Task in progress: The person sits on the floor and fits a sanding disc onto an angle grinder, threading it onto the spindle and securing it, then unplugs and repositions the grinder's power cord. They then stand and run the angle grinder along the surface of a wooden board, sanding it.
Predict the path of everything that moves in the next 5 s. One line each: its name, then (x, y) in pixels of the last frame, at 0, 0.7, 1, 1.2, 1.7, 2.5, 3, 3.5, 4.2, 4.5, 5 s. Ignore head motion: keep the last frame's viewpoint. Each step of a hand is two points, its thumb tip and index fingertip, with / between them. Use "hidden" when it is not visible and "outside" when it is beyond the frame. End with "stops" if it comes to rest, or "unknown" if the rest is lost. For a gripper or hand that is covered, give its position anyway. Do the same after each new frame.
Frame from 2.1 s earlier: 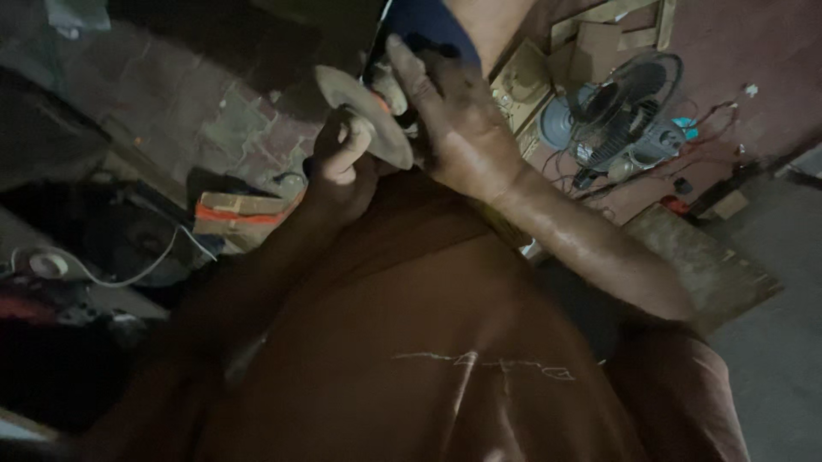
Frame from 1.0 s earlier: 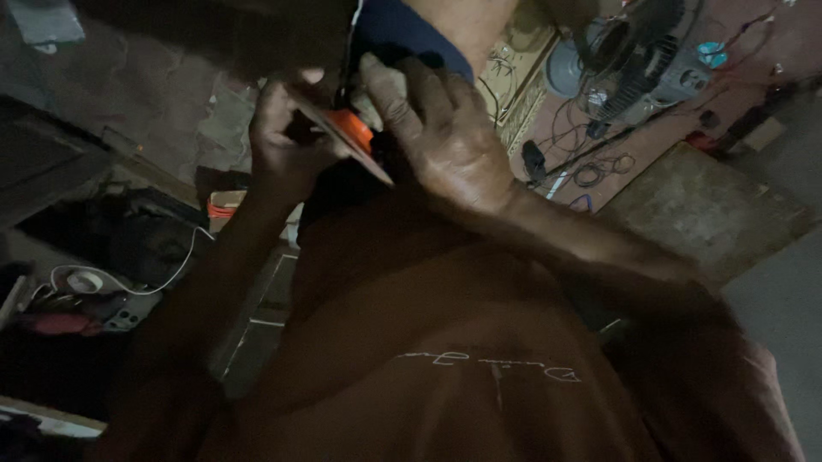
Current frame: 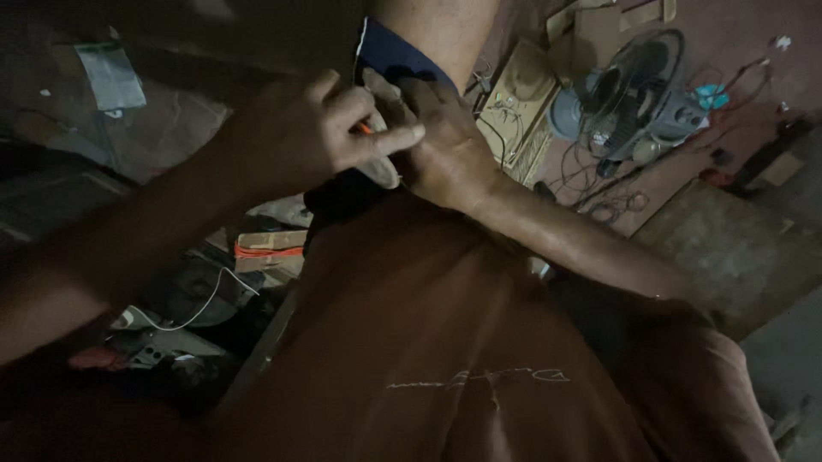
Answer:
yellow angle grinder with orange pad: (424, 148) (404, 123) (396, 121) (396, 121) (454, 167) (455, 157) (443, 152) (464, 151) (450, 153) (439, 161) (447, 151)
round brown sanding disc: (369, 151) (338, 115) (333, 112) (329, 110) (350, 85) (352, 75) (382, 48) (410, 69) (355, 71) (353, 52) (376, 60)
round metal lock nut: hidden (331, 125) (327, 122) (322, 119) (331, 105) (344, 83) (380, 48) (406, 83) (345, 85) (345, 70) (367, 75)
left hand: (375, 182)/(413, 136) (340, 128)/(320, 114) (339, 122)/(327, 112) (339, 129)/(338, 120) (343, 108)/(339, 99) (357, 86)/(319, 55) (400, 60)/outside (401, 74)/(414, 26) (330, 69)/outside (331, 49)/outside (354, 61)/outside
right hand: (405, 160)/(383, 94) (370, 139)/(349, 35) (375, 133)/(343, 31) (369, 134)/(342, 28) (379, 114)/(366, 13) (382, 106)/(384, 3) (394, 131)/(387, 42) (424, 125)/(420, 60) (386, 117)/(388, 5) (387, 114)/(411, 13) (410, 144)/(439, 40)

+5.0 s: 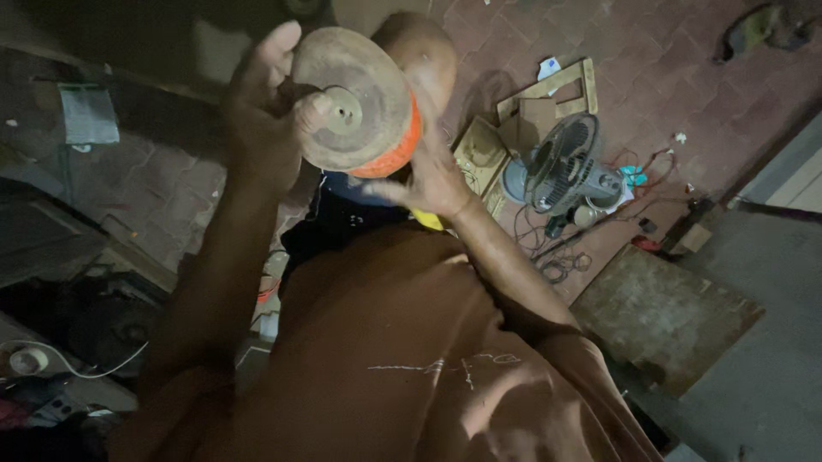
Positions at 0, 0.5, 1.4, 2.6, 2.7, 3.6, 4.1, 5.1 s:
yellow angle grinder with orange pad: (405, 186) (395, 185) (381, 160) (360, 173) (363, 181) (369, 181) (353, 184) (335, 170)
round brown sanding disc: (347, 101) (333, 111) (311, 131) (320, 187) (310, 181) (314, 171) (328, 149) (345, 144)
round metal lock nut: (338, 112) (325, 119) (312, 143) (322, 204) (311, 196) (311, 185) (330, 163) (349, 158)
left hand: (328, 99)/(295, 27) (313, 105)/(286, 52) (299, 146)/(264, 118) (295, 201)/(267, 164) (289, 196)/(257, 161) (303, 177)/(285, 143) (318, 162)/(296, 100) (307, 165)/(268, 99)
right hand: (374, 180)/(400, 96) (357, 173)/(381, 102) (377, 150)/(399, 94) (361, 147)/(350, 120) (359, 149)/(345, 120) (376, 153)/(355, 118) (341, 184)/(368, 98) (354, 175)/(384, 95)

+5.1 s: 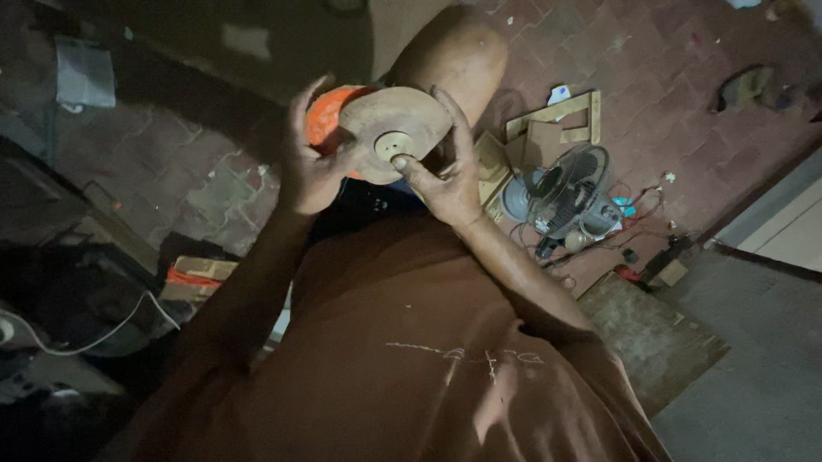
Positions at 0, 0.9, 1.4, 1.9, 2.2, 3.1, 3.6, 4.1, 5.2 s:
yellow angle grinder with orange pad: (379, 157) (431, 182) (429, 177) (428, 168) (431, 169) (447, 179) (446, 190) (449, 194) (441, 187)
round brown sanding disc: (393, 133) (405, 127) (403, 123) (406, 110) (411, 107) (426, 115) stops
round metal lock nut: (394, 148) (408, 137) (403, 133) (406, 120) (411, 117) (425, 124) (423, 120) (419, 127) (424, 130)
left hand: (358, 148)/(323, 79) (361, 93)/(379, 64) (393, 116)/(394, 80) (395, 97)/(395, 59) (397, 93)/(393, 56) (410, 100)/(405, 54) (417, 95)/(422, 69) (426, 101)/(424, 70) (417, 97)/(405, 68)
right hand: (397, 165)/(438, 93) (409, 156)/(441, 93) (404, 149)/(430, 107) (408, 133)/(451, 95) (412, 130)/(469, 74) (433, 127)/(460, 105) (431, 130)/(447, 97) (425, 136)/(449, 102) (429, 137)/(459, 113)

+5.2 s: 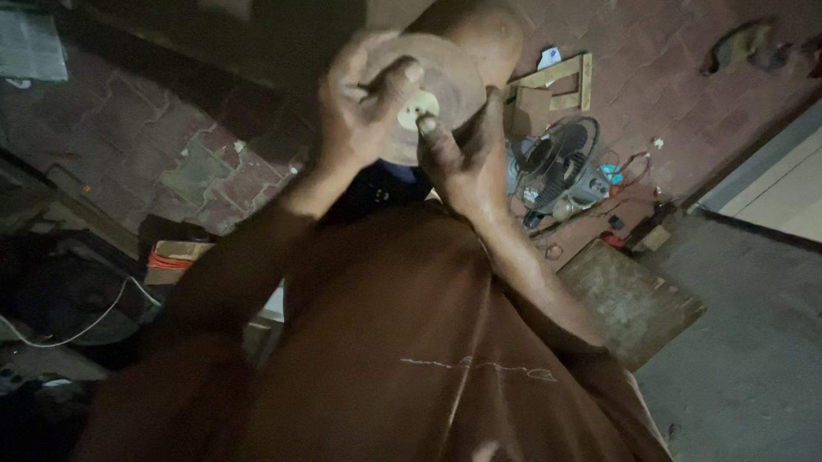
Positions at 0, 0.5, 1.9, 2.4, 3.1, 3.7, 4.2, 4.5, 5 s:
yellow angle grinder with orange pad: (437, 173) (436, 166) (382, 198) (372, 182) (371, 169) (382, 164) (405, 204) (411, 211) (412, 199)
round brown sanding disc: (419, 99) (384, 107) (308, 259) (297, 242) (288, 209) (309, 186) (338, 147) (342, 124) (332, 110)
round metal lock nut: (417, 110) (380, 119) hidden hidden hidden hidden hidden hidden hidden
left hand: (410, 73)/(396, 37) (389, 122)/(337, 40) (264, 203)/(287, 210) (278, 213)/(297, 213) (279, 208)/(297, 205) (317, 172)/(303, 138) (305, 149)/(337, 143) (310, 125)/(346, 133) (313, 89)/(322, 61)
right hand: (425, 119)/(456, 91) (396, 130)/(429, 114) (372, 197)/(370, 133) (360, 193)/(357, 126) (358, 172)/(352, 114) (353, 176)/(361, 100) (369, 133)/(346, 75) (338, 148)/(348, 60) (347, 151)/(362, 60)

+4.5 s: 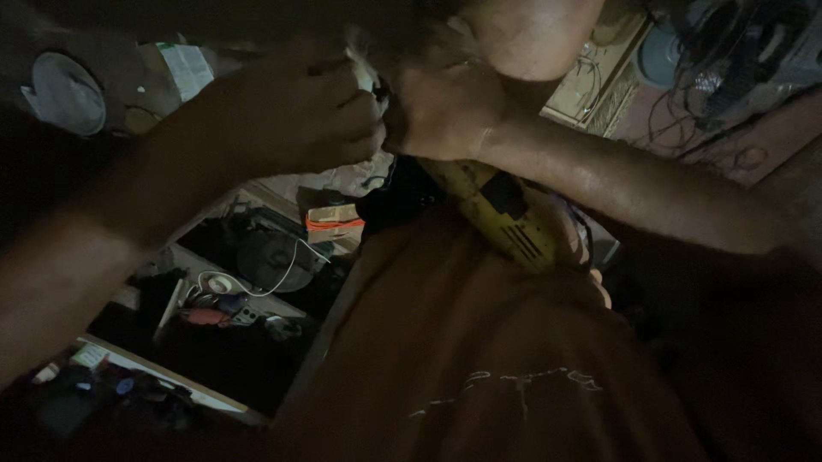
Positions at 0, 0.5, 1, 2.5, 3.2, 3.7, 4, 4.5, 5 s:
yellow angle grinder with orange pad: (469, 182) (471, 166) (472, 159) (496, 172) (494, 158) (493, 153) stops
round brown sanding disc: (363, 109) (348, 98) (352, 77) (376, 69) (377, 59) (368, 48) (354, 51) (355, 57) (346, 67)
left hand: (332, 121)/(369, 120) (324, 80)/(318, 48) (316, 96)/(314, 90) (346, 97)/(340, 92) (370, 88)/(352, 75) (343, 77)/(352, 68) (354, 78)/(341, 68) (344, 85)/(333, 74) (346, 95)/(334, 90)
right hand: (371, 134)/(358, 24) (387, 130)/(375, 15) (392, 120)/outside (419, 121)/(422, 29) (420, 119)/outside (405, 99)/outside (407, 106)/outside (398, 107)/outside (409, 118)/outside

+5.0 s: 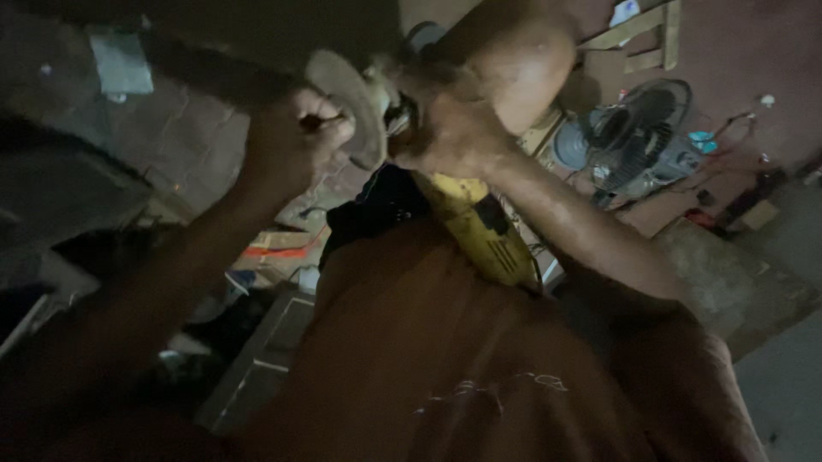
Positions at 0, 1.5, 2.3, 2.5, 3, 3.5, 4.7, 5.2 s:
yellow angle grinder with orange pad: (462, 199) (462, 179) (478, 176) (485, 168) (481, 179) (490, 179) (492, 173) (492, 172)
round brown sanding disc: (348, 110) (368, 122) (399, 119) (412, 103) (411, 105) (430, 122) (435, 108) (442, 92)
round metal lock nut: (337, 121) (367, 124) (398, 126) (411, 109) (411, 112) (430, 128) (434, 111) (442, 98)
left hand: (343, 134)/(332, 127) (423, 99)/(425, 86) (399, 98)/(394, 36) (380, 81)/(376, 28) (365, 86)/(359, 75) (404, 115)/(397, 76) (462, 77)/(471, 52) (395, 79)/(389, 43)
right hand: (398, 163)/(390, 62) (409, 143)/(396, 71) (431, 139)/(422, 65) (437, 126)/(436, 56) (428, 132)/(424, 73) (442, 131)/(440, 74) (446, 119)/(451, 65) (457, 110)/(463, 66)

